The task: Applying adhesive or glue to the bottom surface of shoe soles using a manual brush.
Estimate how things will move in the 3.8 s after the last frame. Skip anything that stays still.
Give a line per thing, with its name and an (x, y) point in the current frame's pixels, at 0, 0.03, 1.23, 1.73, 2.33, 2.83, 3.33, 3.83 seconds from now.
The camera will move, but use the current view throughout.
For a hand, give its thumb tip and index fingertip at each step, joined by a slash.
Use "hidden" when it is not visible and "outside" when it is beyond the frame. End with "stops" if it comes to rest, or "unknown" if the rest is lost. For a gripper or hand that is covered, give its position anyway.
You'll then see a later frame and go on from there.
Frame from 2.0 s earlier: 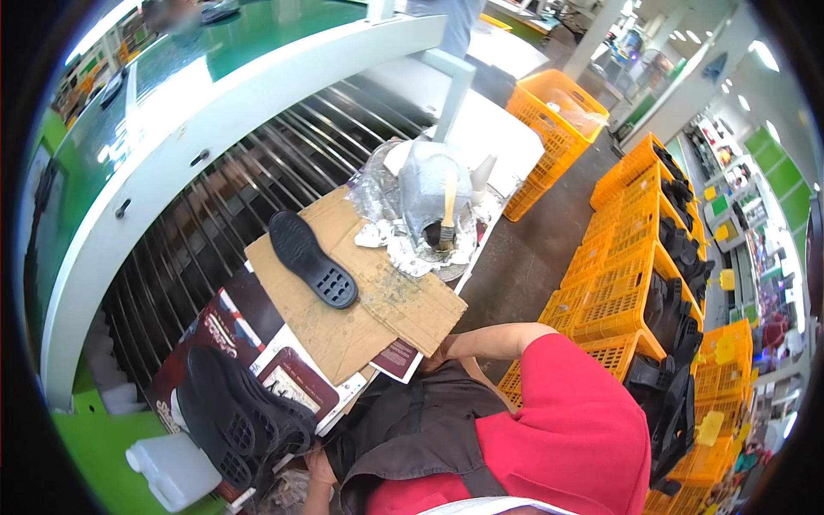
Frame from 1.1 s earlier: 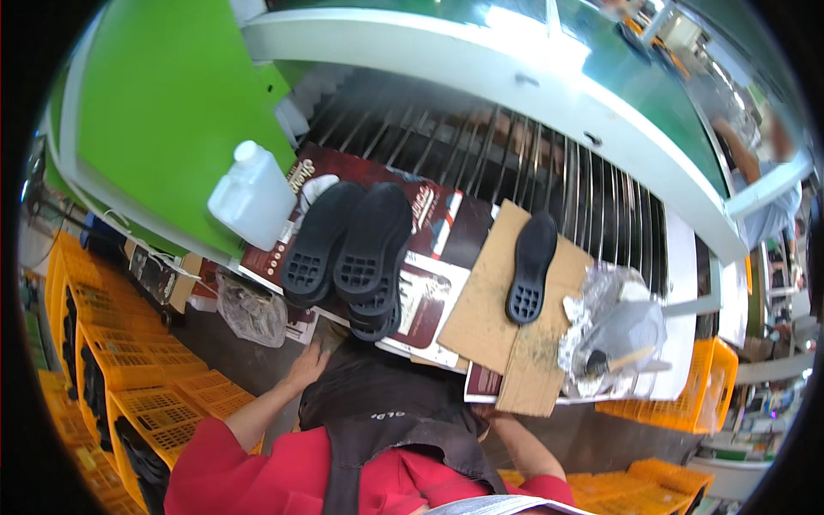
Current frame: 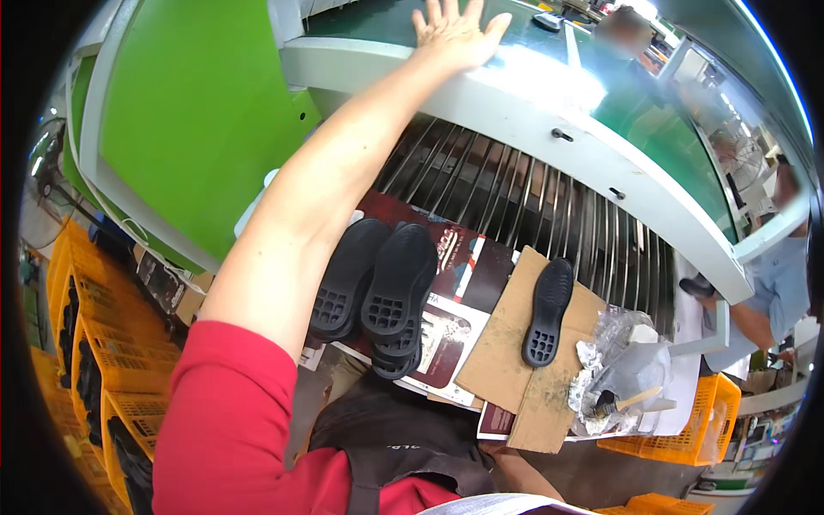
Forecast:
black rubber shoe sole: (548, 313) (548, 313) (548, 313) (550, 311) (706, 137) (692, 147) (686, 160) (684, 147)
right hand: (453, 345)/(449, 332) (452, 345)/(448, 332) (518, 422)/(522, 406) (526, 347)/(570, 325) (681, 198)/(732, 179) (662, 213)/(716, 196) (651, 222)/(712, 209) (659, 190)/(722, 177)

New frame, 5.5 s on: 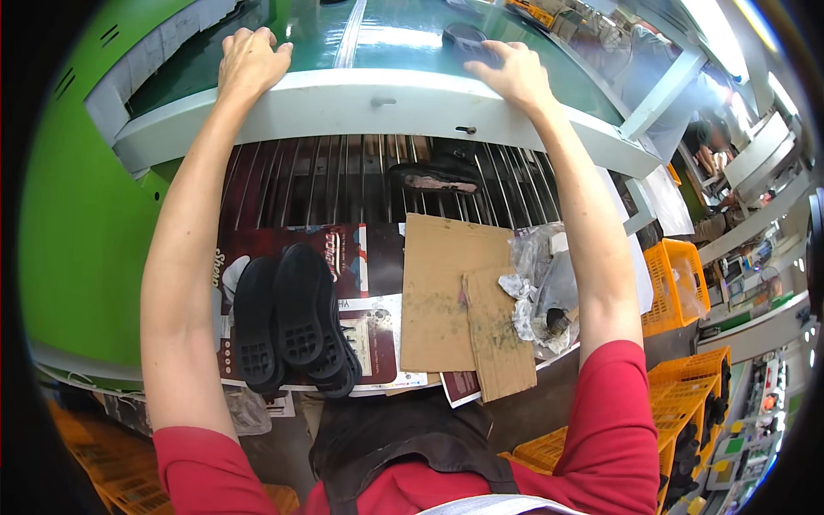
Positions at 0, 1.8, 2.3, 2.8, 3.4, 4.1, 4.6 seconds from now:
black rubber shoe sole: (303, 305) (303, 305) (303, 305) (305, 295) (365, 296) (463, 316) (461, 318)
glue brush with pale wooden handle: (566, 321) (566, 321) (566, 321) (566, 321) (566, 321) (571, 303) (577, 311)
right hand: (467, 64)/(484, 45) (290, 368)/(296, 317) (289, 361)/(286, 331) (307, 368)/(293, 331) (385, 403)/(391, 370) (571, 307)/(575, 303) (576, 315)/(577, 317)

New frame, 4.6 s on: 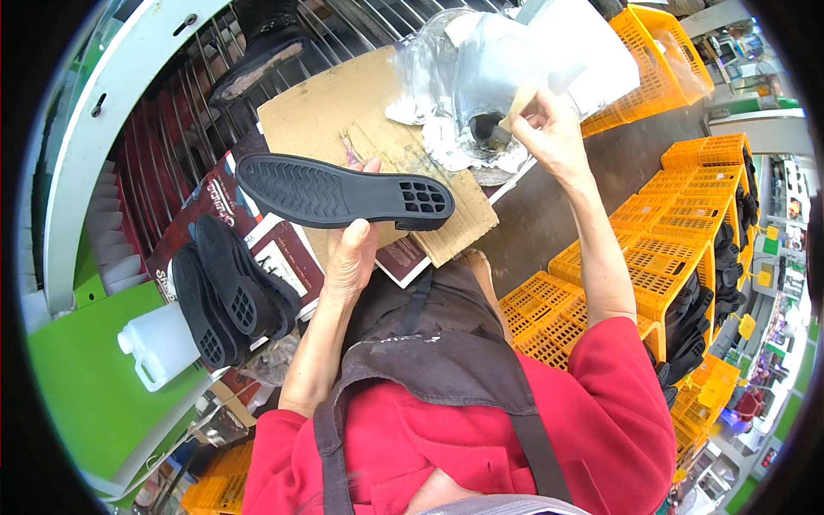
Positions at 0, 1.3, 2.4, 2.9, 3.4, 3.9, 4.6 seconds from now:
black rubber shoe sole: (345, 193) (350, 207) (347, 205) (323, 181) (328, 194) stops
glue brush with pale wooden handle: (516, 111) (535, 167) (534, 171) (516, 159) (450, 176) (430, 185) (405, 200)
left hand: (366, 219)/(359, 165) (381, 231)/(357, 181) (379, 227)/(365, 194) (375, 197)/(323, 137) (384, 209)/(326, 142) stops
right hand: (514, 117)/(518, 119) (516, 158)/(518, 155) (531, 177)/(521, 166) (537, 169)/(532, 145) (446, 192)/(451, 170) (422, 198)/(426, 179) (396, 211)/(398, 199)

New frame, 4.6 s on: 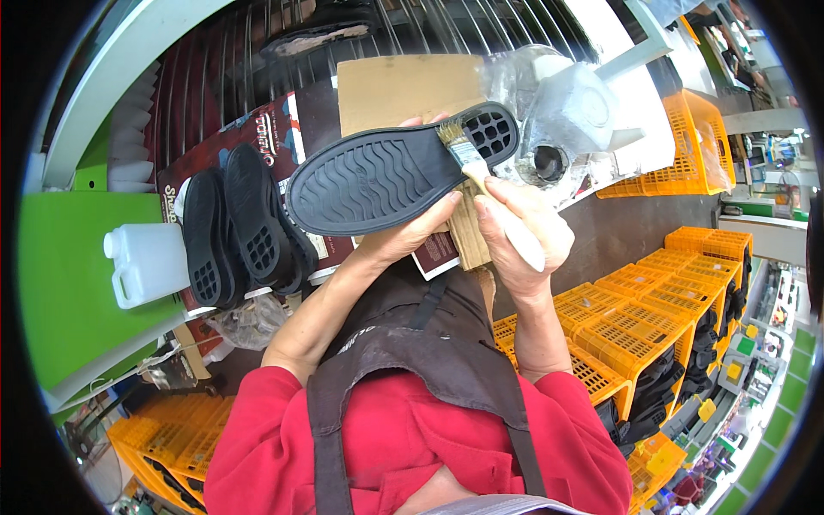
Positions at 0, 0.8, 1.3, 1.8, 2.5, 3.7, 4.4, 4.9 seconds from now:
black rubber shoe sole: (400, 170) (402, 179) (405, 181) (411, 182) (433, 191) (415, 215) (372, 224) (373, 226)
glue brush with pale wooden handle: (489, 193) (462, 207) (445, 215) (432, 218) (429, 225) (462, 145) (447, 153) (428, 180)
left hand: (456, 193)/(421, 122) (461, 198)/(421, 128) (463, 209)/(429, 139) (464, 213)/(445, 145) (470, 248)/(473, 217) (375, 228)/(439, 228) (326, 188)/(402, 206) (325, 184)/(398, 198)
right hand: (478, 200)/(485, 190) (445, 214)/(459, 189) (426, 224)/(434, 210) (417, 227)/(423, 216) (415, 239)/(422, 224) (452, 152)/(457, 136) (436, 168)/(440, 160) (420, 197)/(421, 187)

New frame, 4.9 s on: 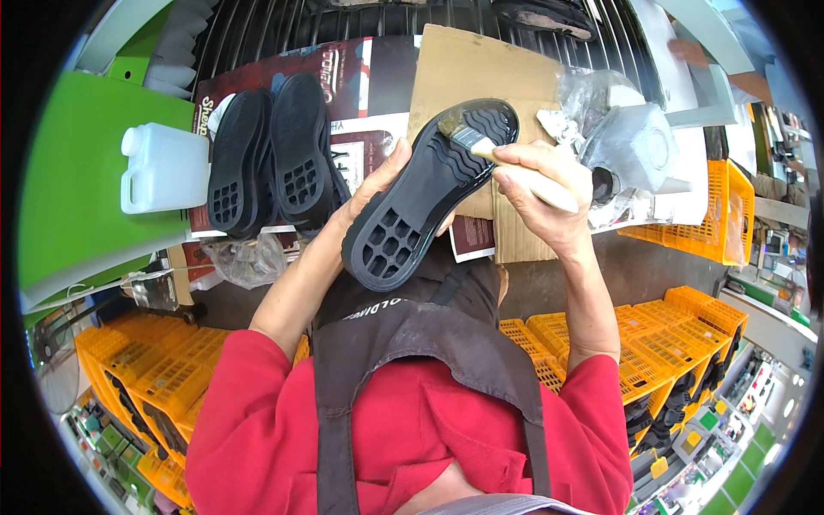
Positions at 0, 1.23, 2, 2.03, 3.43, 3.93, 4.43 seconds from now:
black rubber shoe sole: (429, 191) (418, 165) (428, 201) (430, 201) (438, 224) (420, 188) (410, 199)
glue brush with pale wooden handle: (507, 162) (445, 221) (442, 239) (441, 237) (482, 213) (542, 163) (475, 197)
left hand: (393, 134)/(461, 170) (385, 115)/(446, 130) (420, 177)/(456, 162) (426, 181)/(456, 163) (432, 186)/(461, 215) (396, 141)/(450, 160) (388, 147)/(431, 181)
right hand: (494, 176)/(500, 167) (443, 245)/(440, 218) (444, 268)/(436, 238) (447, 267)/(437, 238) (508, 222)/(486, 219) (546, 187)/(539, 168) (484, 225)/(464, 208)

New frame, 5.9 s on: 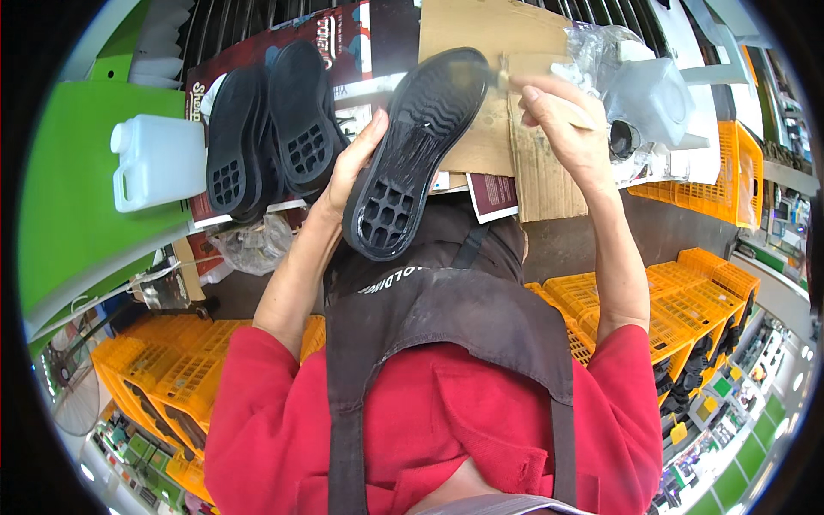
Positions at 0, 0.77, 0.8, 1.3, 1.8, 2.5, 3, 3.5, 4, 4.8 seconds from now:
black rubber shoe sole: (415, 152) (420, 134) (418, 131) (413, 125) (419, 171) (426, 149) (409, 140) (408, 159) (421, 166) (423, 128)
glue brush with pale wooden handle: (538, 98) (476, 182) (475, 197) (496, 239) (539, 136) (504, 137) (460, 202) (472, 181) (536, 116) (471, 198)
left hand: (380, 110)/(433, 125) (378, 93)/(436, 111) (375, 89)/(434, 108) (369, 84)/(430, 109) (397, 109)/(446, 147) (410, 124)/(440, 124) (364, 104)/(422, 124) (384, 102)/(431, 121) (403, 111)/(446, 128) (383, 90)/(438, 111)
right hand: (523, 100)/(510, 88) (484, 199)/(472, 177) (477, 222)/(465, 201) (505, 251)/(485, 242) (539, 154)/(521, 138) (507, 110)/(496, 134) (468, 233)/(459, 207) (488, 217)/(464, 198) (523, 114)/(523, 101) (488, 208)/(488, 203)

